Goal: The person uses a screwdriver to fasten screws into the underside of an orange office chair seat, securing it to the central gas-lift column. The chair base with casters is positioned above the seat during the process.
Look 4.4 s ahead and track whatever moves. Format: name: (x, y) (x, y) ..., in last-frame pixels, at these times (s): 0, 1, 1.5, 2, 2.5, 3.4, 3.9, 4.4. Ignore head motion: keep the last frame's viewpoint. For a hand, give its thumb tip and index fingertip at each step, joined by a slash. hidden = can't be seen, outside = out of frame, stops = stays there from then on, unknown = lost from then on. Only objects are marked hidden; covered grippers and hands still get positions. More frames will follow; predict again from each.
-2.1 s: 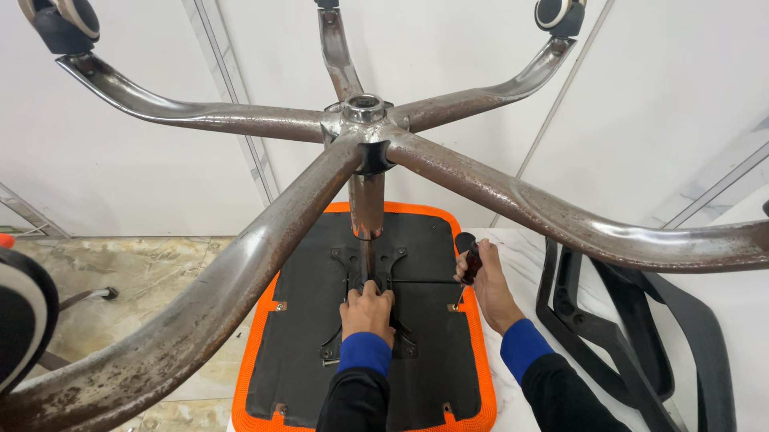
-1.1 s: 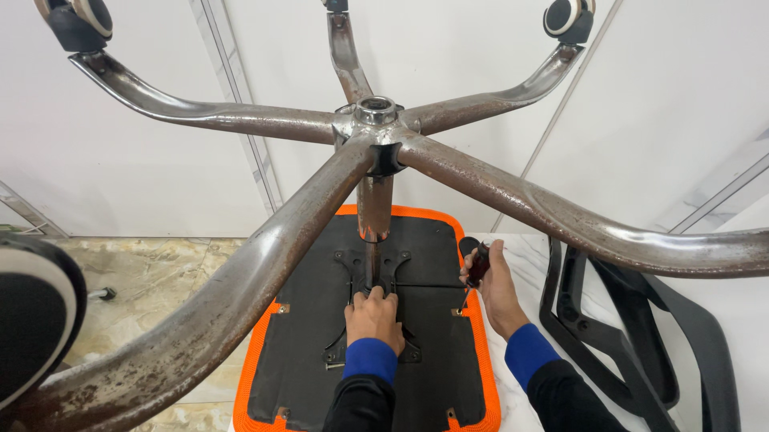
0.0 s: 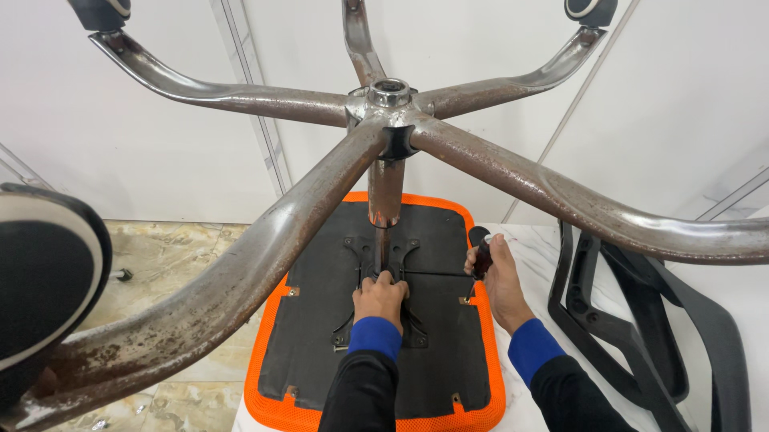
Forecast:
right hand: (503, 236)/(481, 251) (483, 235)/(473, 239) (473, 245)/(482, 236) (530, 238)/(509, 246) (524, 237)/(496, 249) (527, 238)/(491, 251) (526, 238)/(487, 257) (518, 236)/(486, 261)

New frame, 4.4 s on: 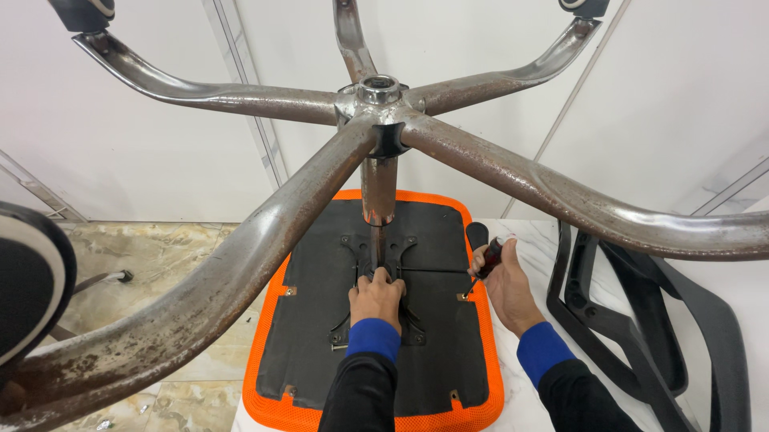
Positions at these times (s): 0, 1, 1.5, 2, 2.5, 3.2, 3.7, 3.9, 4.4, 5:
right hand: (517, 234)/(485, 259) (525, 235)/(485, 253) (521, 238)/(488, 253) (518, 237)/(486, 252) (526, 238)/(485, 254) stops

